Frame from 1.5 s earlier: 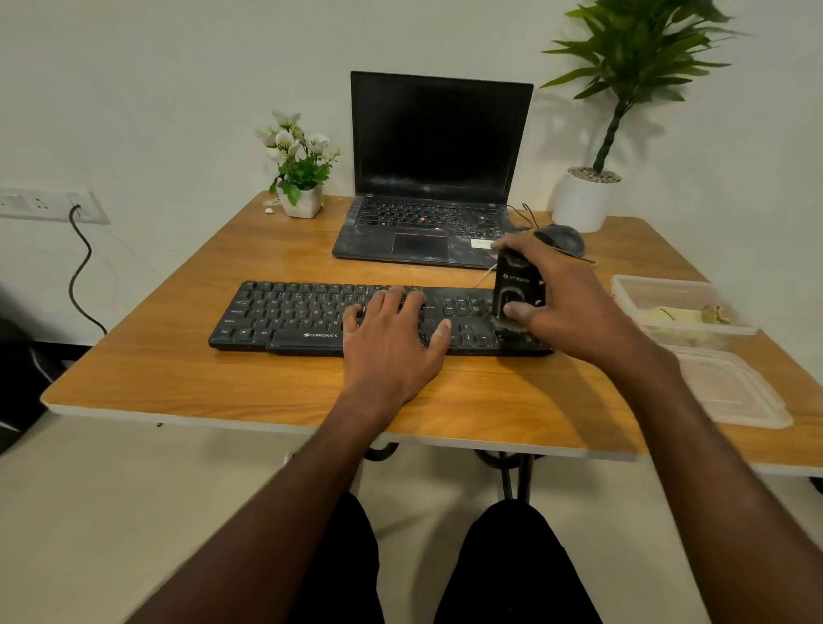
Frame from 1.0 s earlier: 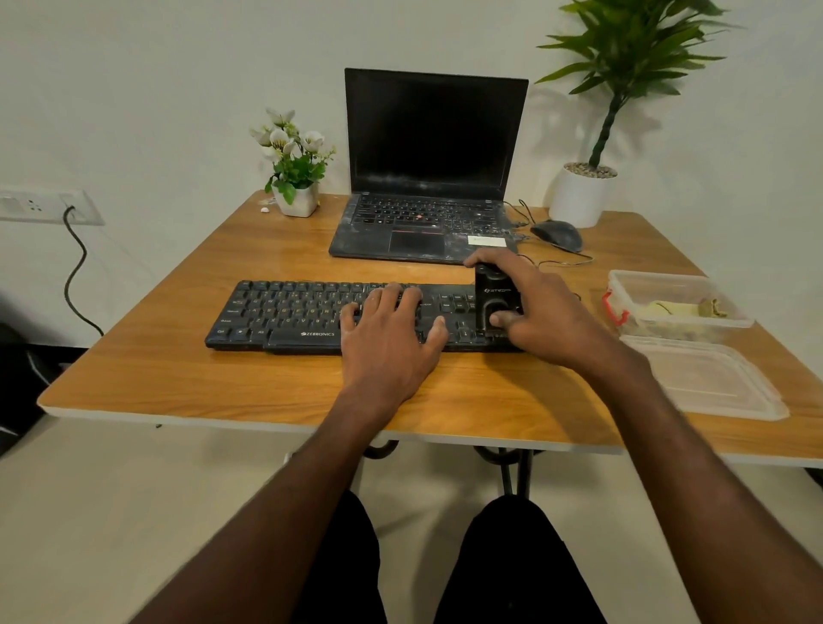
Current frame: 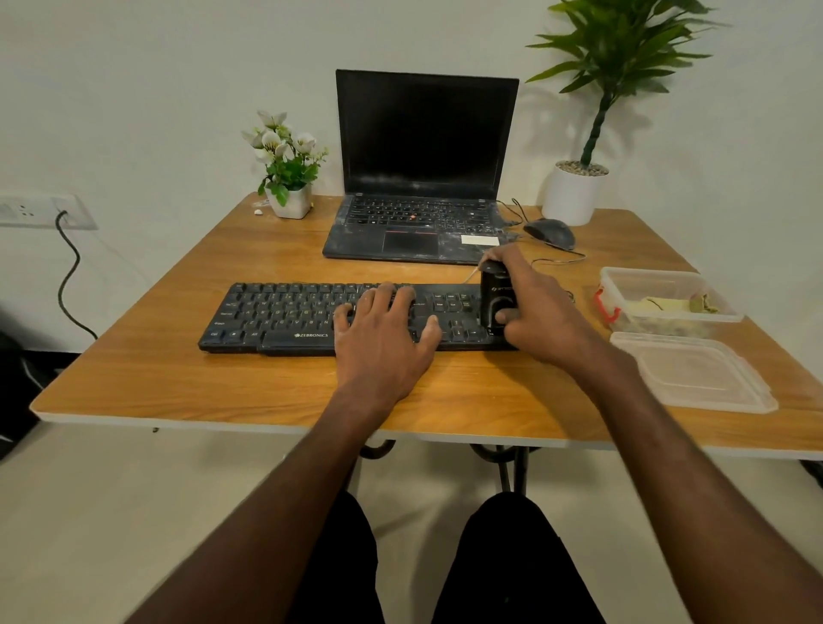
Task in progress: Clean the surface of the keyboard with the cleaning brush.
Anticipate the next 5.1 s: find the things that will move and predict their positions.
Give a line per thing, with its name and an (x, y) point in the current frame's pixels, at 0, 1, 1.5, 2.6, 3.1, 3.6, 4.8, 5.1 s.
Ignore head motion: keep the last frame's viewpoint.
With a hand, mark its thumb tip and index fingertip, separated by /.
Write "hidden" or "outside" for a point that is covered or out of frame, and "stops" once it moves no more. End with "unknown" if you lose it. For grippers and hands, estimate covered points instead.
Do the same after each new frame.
black cleaning brush: (498, 297) (538, 282) (540, 283) (537, 299) (516, 289) (500, 295) (520, 266) (526, 248)
right hand: (500, 320)/(486, 258) (540, 310)/(528, 246) (542, 310)/(543, 244) (543, 317)/(517, 262) (519, 313)/(511, 258) (505, 321)/(496, 260) (512, 270)/(532, 221) (522, 251)/(541, 207)

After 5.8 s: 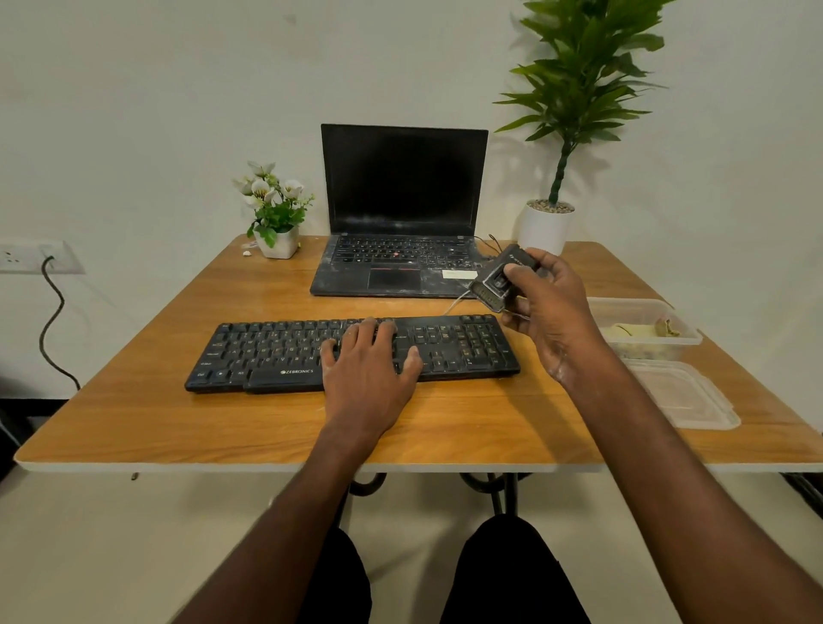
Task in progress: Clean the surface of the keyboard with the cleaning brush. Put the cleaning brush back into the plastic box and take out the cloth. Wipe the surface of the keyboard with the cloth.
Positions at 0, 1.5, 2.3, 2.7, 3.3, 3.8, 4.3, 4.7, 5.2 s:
black cleaning brush: (504, 277) (683, 394) (683, 394) (683, 394) (683, 394) (683, 394) hidden hidden hidden
pale yellow cloth: (639, 331) (639, 331) (621, 329) (637, 287) (437, 334) (435, 356) (307, 346) (267, 348) (256, 340)
left hand: (412, 347)/(392, 330) (606, 371)/(602, 323) (609, 364)/(604, 321) (585, 347)/(585, 314) (256, 349)/(232, 327) (231, 355)/(210, 353) (253, 374)/(210, 320) (262, 400)/(205, 315) (266, 402)/(210, 314)
right hand: (510, 267)/(523, 251) (717, 328)/(709, 313) (628, 335)/(623, 320) (637, 274)/(645, 271) (435, 330)/(423, 318) (443, 355)/(432, 344) (290, 326)/(277, 310) (233, 336)/(223, 331) (246, 336)/(226, 334)

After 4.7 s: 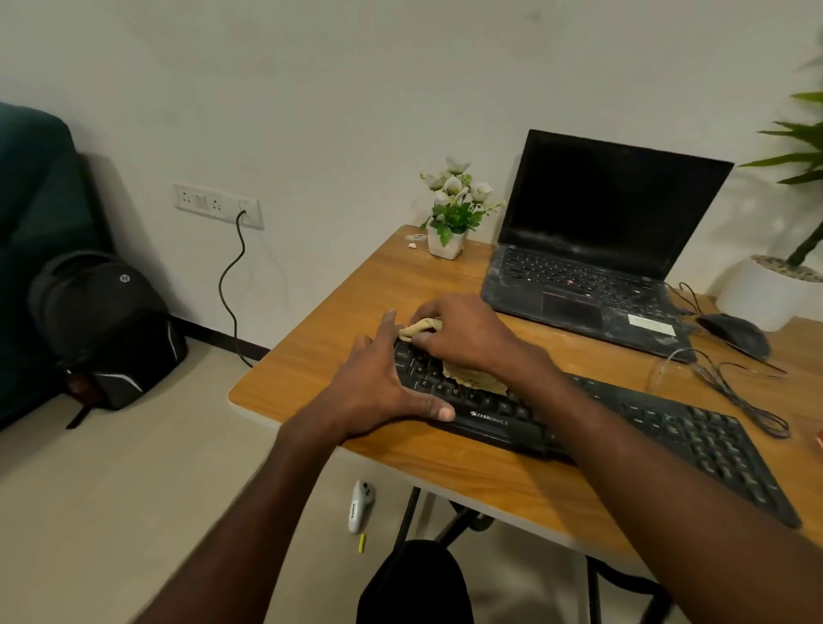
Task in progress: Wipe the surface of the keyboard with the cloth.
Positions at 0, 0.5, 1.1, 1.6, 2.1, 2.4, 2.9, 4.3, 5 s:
pale yellow cloth: (450, 358) (444, 347) (488, 355) (477, 345) (442, 348) (437, 348) (430, 346) (495, 365) (524, 362)
left hand: (457, 420)/(396, 307) (461, 423)/(402, 307) (461, 423)/(406, 311) (462, 422)/(406, 309) (459, 424)/(407, 310) (462, 424)/(406, 311) (464, 423)/(406, 312) (466, 424)/(413, 318) (467, 424)/(417, 319)
right hand: (418, 335)/(407, 327) (432, 339)/(412, 331) (473, 343)/(449, 341) (458, 333)/(441, 325) (443, 349)/(425, 329) (432, 339)/(405, 323) (437, 349)/(405, 336) (493, 357)/(471, 351) (517, 349)/(500, 332)

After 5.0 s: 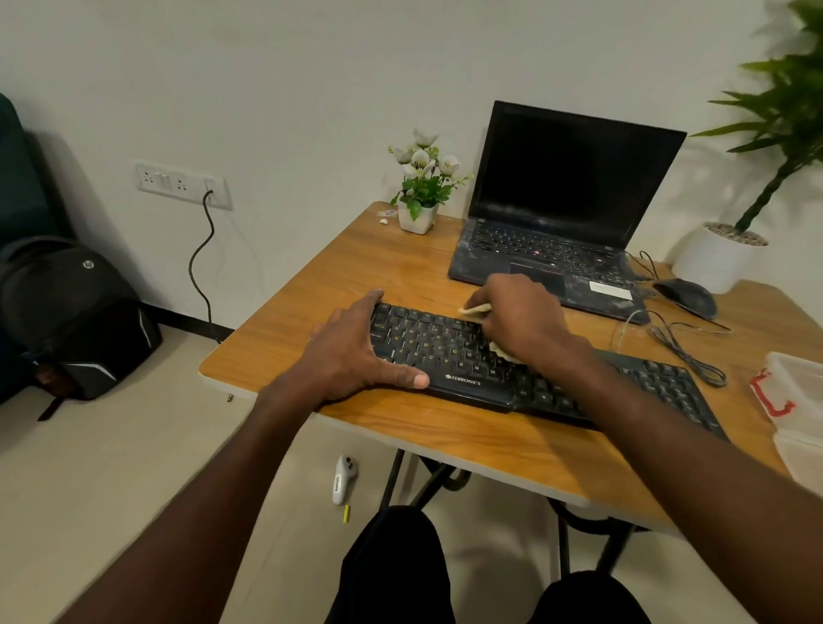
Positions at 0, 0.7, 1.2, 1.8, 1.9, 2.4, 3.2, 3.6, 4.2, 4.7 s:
pale yellow cloth: (489, 327) (462, 341) (480, 336) (501, 333) (496, 331) (509, 331) (522, 351) (531, 355) (565, 353) (535, 350)
left hand: (432, 383)/(385, 289) (430, 384)/(387, 293) (430, 377)/(389, 292) (415, 322)/(408, 293) (414, 320)/(407, 294) (414, 320)/(408, 295) (413, 319)/(408, 297) (423, 319)/(415, 297) (487, 347)/(474, 320) (486, 348)/(475, 325)
right hand: (482, 314)/(465, 300) (455, 317)/(453, 311) (471, 318)/(458, 307) (490, 326)/(468, 321) (483, 321)/(459, 312) (495, 316)/(474, 306) (525, 343)/(506, 320) (525, 340)/(499, 329) (552, 335)/(532, 324) (536, 343)/(516, 319)

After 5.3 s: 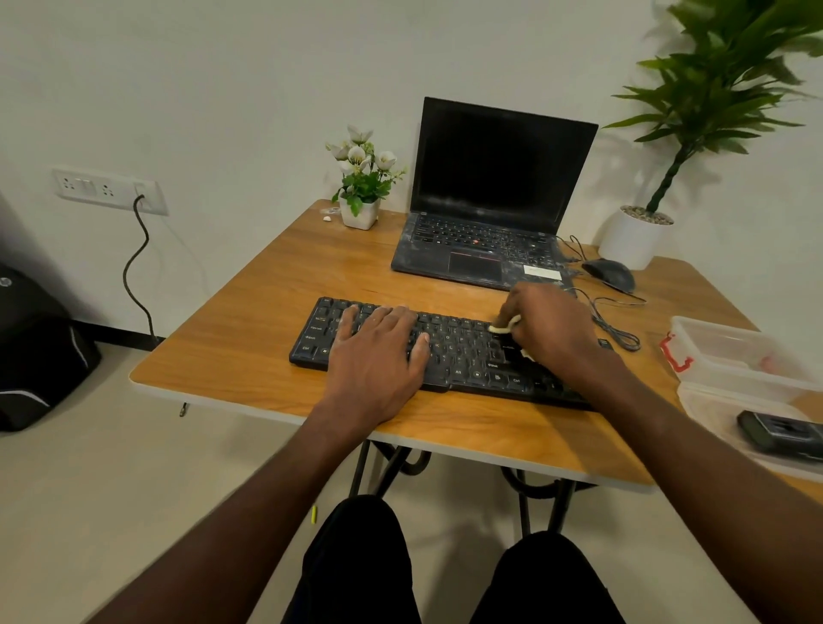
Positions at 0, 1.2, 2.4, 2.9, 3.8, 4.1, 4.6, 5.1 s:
pale yellow cloth: (509, 332) (577, 335) (616, 354) (593, 348) (621, 361) (625, 367) (609, 350) (559, 350)
left hand: (422, 332)/(414, 314) (426, 332)/(415, 316) (547, 373)/(508, 321) (551, 381)/(509, 328) stops
right hand: (511, 325)/(492, 315) (575, 328)/(560, 309) (601, 329)/(589, 314) (595, 346)/(565, 331) (622, 343)/(607, 328) (622, 356)/(612, 326) (617, 355)/(615, 339) (552, 333)/(534, 312)

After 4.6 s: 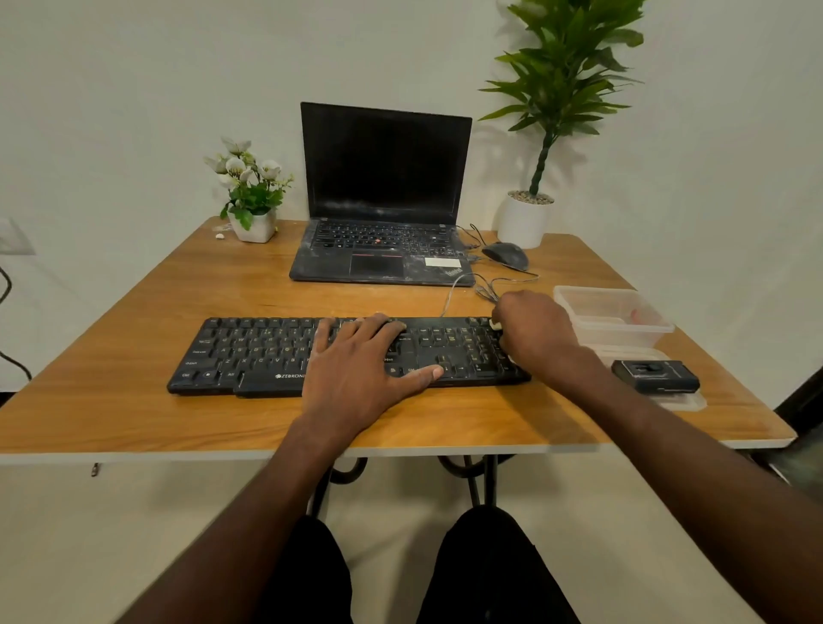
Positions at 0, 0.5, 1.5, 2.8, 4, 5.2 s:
pale yellow cloth: (498, 327) (452, 335) (229, 334) (216, 329) (238, 327) (283, 331)
left hand: (440, 367)/(404, 322) (440, 361)/(405, 319) (235, 389)/(196, 295) (233, 387)/(203, 300) (235, 391)/(203, 304) (235, 388)/(207, 306)
right hand: (505, 330)/(502, 316) (443, 319)/(424, 301) (207, 331)/(187, 313) (220, 333)/(190, 327) (255, 325)/(225, 324) (274, 319)/(253, 313)

